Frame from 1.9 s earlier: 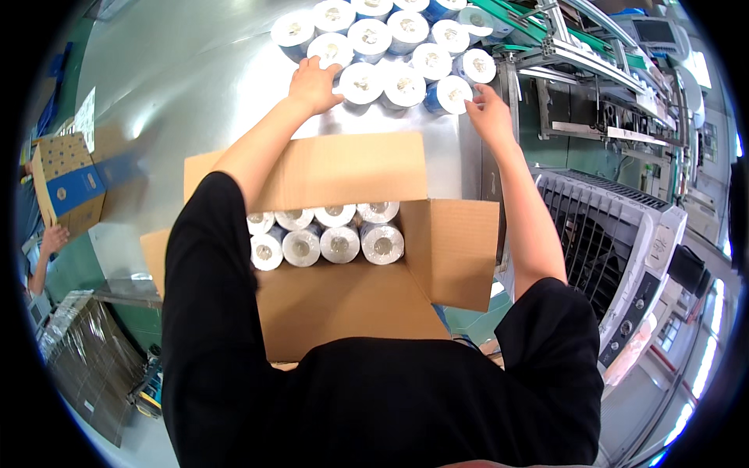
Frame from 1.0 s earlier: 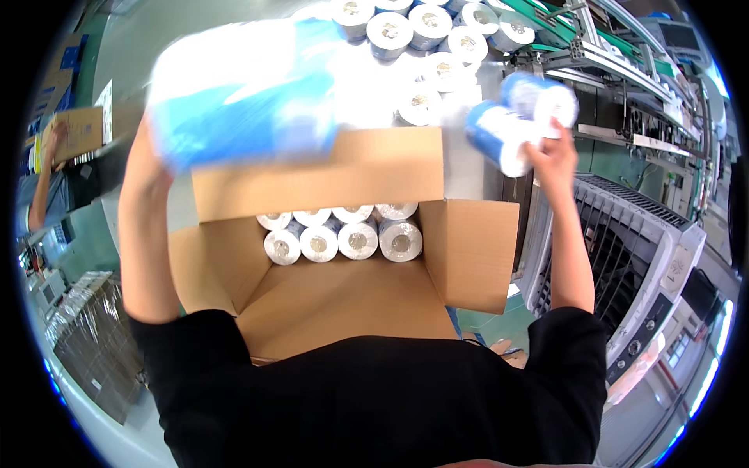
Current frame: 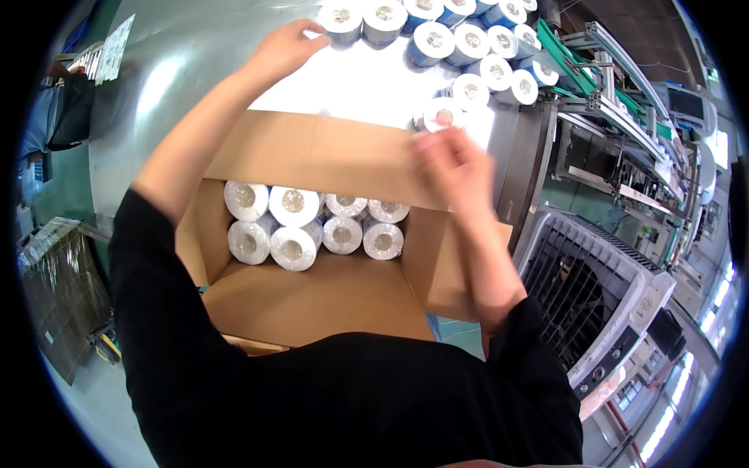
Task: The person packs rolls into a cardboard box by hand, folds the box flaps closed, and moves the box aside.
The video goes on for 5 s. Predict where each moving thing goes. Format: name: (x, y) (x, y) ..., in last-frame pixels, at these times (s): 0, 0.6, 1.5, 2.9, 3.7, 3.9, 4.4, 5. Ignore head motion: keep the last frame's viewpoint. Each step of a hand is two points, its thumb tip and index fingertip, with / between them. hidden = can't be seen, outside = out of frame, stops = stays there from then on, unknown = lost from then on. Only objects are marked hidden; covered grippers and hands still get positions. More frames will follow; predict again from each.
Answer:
pair of wrapped paper rolls: (363, 21) (347, 25) (340, 232) (355, 230) stops
pair of wrapped paper rolls: (456, 103) (452, 111) (393, 253) (404, 236) stops
pair of wrapped paper rolls: hidden hidden (419, 70) (388, 34) (229, 224) (226, 226) hidden hidden
pair of wrapped paper rolls: hidden hidden (506, 115) (464, 106) (280, 241) stops
pair of wrapped paper rolls: hidden hidden hidden hidden (471, 74) (471, 74) (471, 74) (445, 90)
pair of wrapped paper rolls: hidden hidden hidden hidden (543, 90) (543, 90) (520, 82) (476, 113)
left hand: (327, 42)/(318, 36) (359, 17)/(340, 9) (338, 244)/(349, 231) (364, 45)/(381, 22) (233, 250)/(244, 229) (228, 249)/(235, 226) (424, 91)/(454, 78) (427, 98)/(432, 82)
right hand: (423, 144)/(422, 131) (447, 120)/(470, 96) (406, 270)/(401, 235) (452, 121)/(466, 95) (283, 259)/(277, 220) (285, 262)/(276, 217) (500, 96)/(531, 93) (457, 116)/(479, 106)

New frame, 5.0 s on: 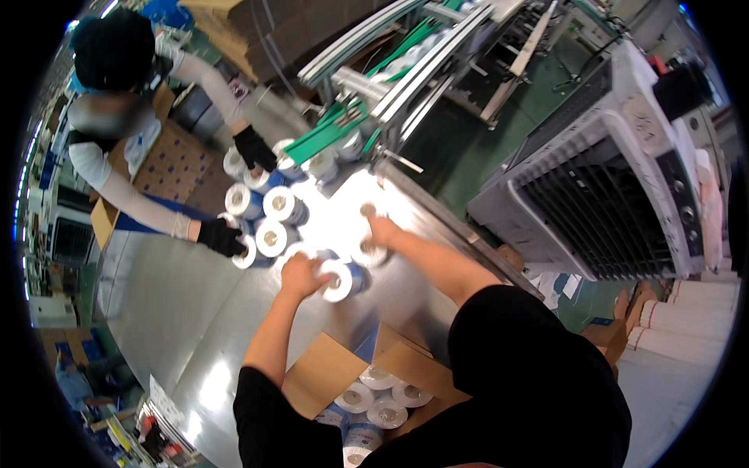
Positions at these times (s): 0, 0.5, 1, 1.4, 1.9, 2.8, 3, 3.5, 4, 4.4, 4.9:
cardboard box with blue print: (365, 392) (365, 392) (365, 392) (365, 392) (365, 392) (336, 408) (335, 400) (320, 430) (215, 457) (200, 465) (200, 465)
pair of wrapped paper rolls: (322, 271) (370, 446) (370, 441) (372, 435) (368, 458) outside outside hidden hidden hidden hidden
pair of wrapped paper rolls: (369, 232) (426, 266) outside (401, 412) (397, 416) (349, 426) (349, 426) hidden hidden hidden hidden
left hand: (329, 279)/(320, 263) (335, 443)/(328, 427) (368, 414)/(357, 399) (371, 415)/(363, 400) (371, 431)/(365, 411) (308, 442)/(296, 436) (308, 390)/(279, 384) (382, 425)/(342, 425) outside outside outside
right hand: (365, 248)/(369, 218) (441, 283)/(435, 235) (418, 450)/(377, 459) (411, 411)/(394, 407) (385, 418)/(355, 391) (363, 374)/(365, 365) (402, 389)/(403, 347) (367, 405)/(366, 380) (408, 419)/(406, 406) (418, 414)/(417, 404) (422, 427)/(417, 414)

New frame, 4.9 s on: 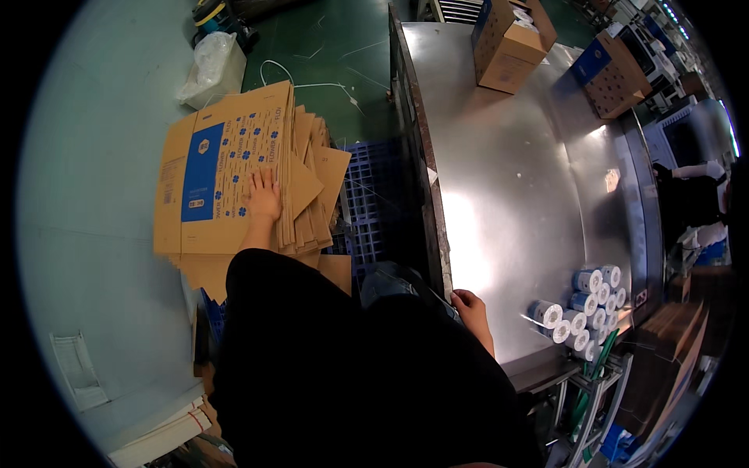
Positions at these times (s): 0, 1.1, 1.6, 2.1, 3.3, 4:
cardboard box with blue print: (222, 173) (224, 196) (261, 217) (606, 380) (579, 292) (624, 288)
left hand: (276, 184)/(267, 167) (263, 246)/(276, 220) (269, 172)/(276, 154) (495, 277)/(506, 287) (567, 191)/(576, 188) (549, 108)/(543, 89)
right hand: (453, 295)/(456, 292) (454, 328)/(455, 325) (447, 328)/(449, 325) (493, 338)/(537, 342) (533, 339)/(564, 348) (532, 323)/(530, 321)

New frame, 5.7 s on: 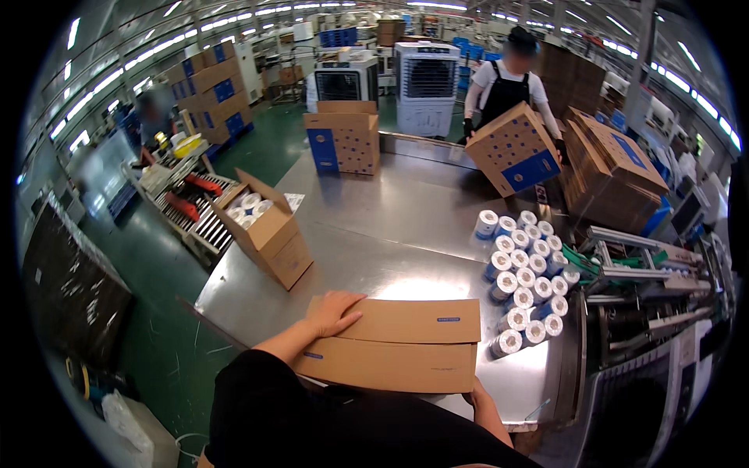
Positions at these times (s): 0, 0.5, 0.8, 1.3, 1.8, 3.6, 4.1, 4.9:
cardboard box with blue print: (392, 345) (396, 339) (454, 354) (453, 345) (441, 356) (418, 349) (419, 367) (415, 391)
left hand: (357, 312)/(360, 297) (312, 286)/(327, 287) (381, 333)/(383, 327) (392, 324)/(387, 320) (359, 325)/(357, 329) (376, 282)/(374, 293) (394, 335)/(399, 315) (457, 343)/(452, 332)
right hand: (463, 361)/(453, 364) (486, 365)/(477, 353) (497, 340)/(489, 322) (397, 334)/(388, 337) (528, 379)/(527, 369) (494, 324)/(495, 330) (475, 358)/(484, 341) (473, 362)/(480, 357)

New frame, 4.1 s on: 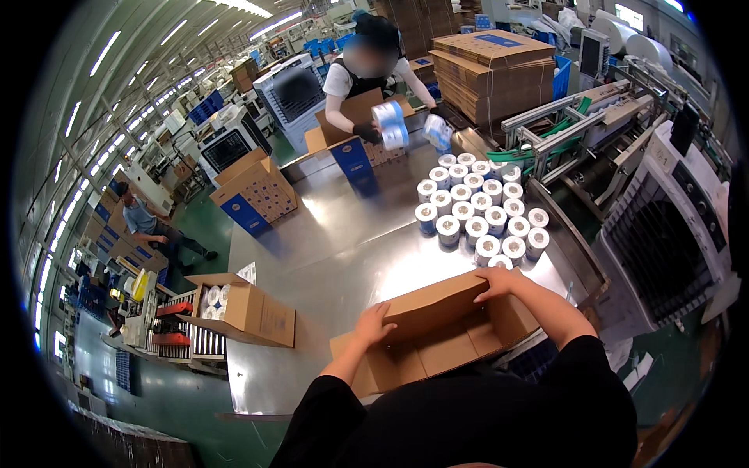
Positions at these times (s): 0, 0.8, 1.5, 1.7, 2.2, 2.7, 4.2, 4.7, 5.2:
cardboard box with blue print: (439, 333) (455, 347) (435, 334) stops
pair of wrapped paper rolls: (481, 240) (481, 240) (475, 242) (470, 226) (394, 344) (392, 357) (394, 333) stops
pair of wrapped paper rolls: (507, 257) (507, 257) (504, 265) (505, 268) (509, 194) (419, 343) (420, 330) stops
pair of wrapped paper rolls: hidden hidden hidden hidden hidden hidden (366, 273) (429, 327) (449, 327)
pair of wrapped paper rolls: (537, 230) (537, 230) (537, 230) (537, 230) (537, 230) (537, 230) (545, 252) (546, 270) (550, 243)
left hand: (395, 322)/(389, 304) (454, 293)/(445, 287) (480, 249)/(478, 241) (456, 224)/(454, 218) (394, 352)/(391, 346) (402, 363)/(397, 360) (361, 246)/(366, 243) (429, 334)/(430, 320) (453, 335)/(456, 320)
right hand: (476, 295)/(475, 276) (477, 299)/(481, 291) (500, 277)/(509, 261) (499, 279)/(509, 265) (519, 218)/(529, 196) (429, 350)/(420, 339) (544, 260)/(550, 248) (545, 278)/(558, 259) (549, 249)/(560, 236)

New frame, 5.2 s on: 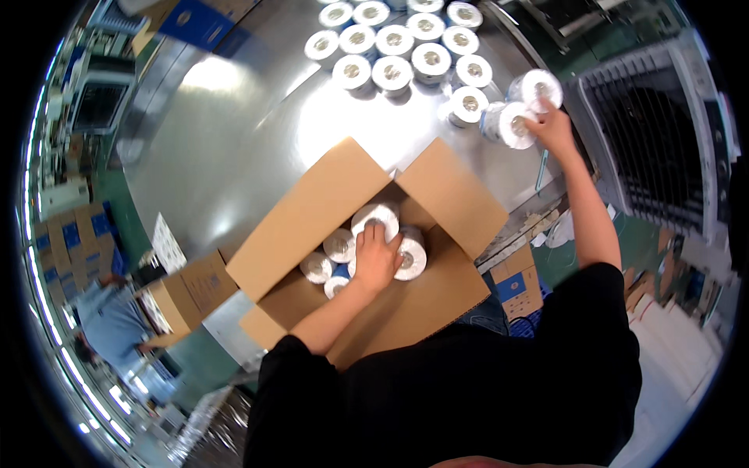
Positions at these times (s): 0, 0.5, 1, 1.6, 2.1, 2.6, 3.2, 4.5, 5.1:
pair of wrapped paper rolls: (524, 109) (413, 259) (423, 219) (423, 219) (423, 219) (423, 219) (423, 219) (423, 219) hidden
pair of wrapped paper rolls: hidden (357, 100) (357, 100) (374, 80) (334, 95) (336, 304) (319, 288) stops
pair of wrapped paper rolls: (470, 89) (470, 89) (470, 89) (474, 99) (481, 121) (408, 216) (355, 268) stops
pair of wrapped paper rolls: hidden hidden hidden hidden hidden (360, 65) (360, 65) (250, 196) (392, 249)
pair of wrapped paper rolls: hidden hidden hidden (446, 61) (446, 61) (446, 61) (446, 61) (503, 120) (433, 248)
left hand: (398, 256)/(398, 236) (388, 235)/(386, 223) (413, 236)/(415, 227) (389, 86)/(370, 73) (332, 95)/(319, 84) (316, 312)/(310, 296) (330, 274)/(330, 260) (242, 200)/(237, 179) (400, 261)/(402, 245)
right hand: (524, 122)/(539, 101) (438, 261)/(411, 236) (451, 261)/(453, 253) (476, 116)/(481, 83) (488, 131)/(500, 110) (466, 237)/(431, 207) (371, 264)/(362, 248) (509, 135)/(524, 113) (457, 260)/(436, 239)

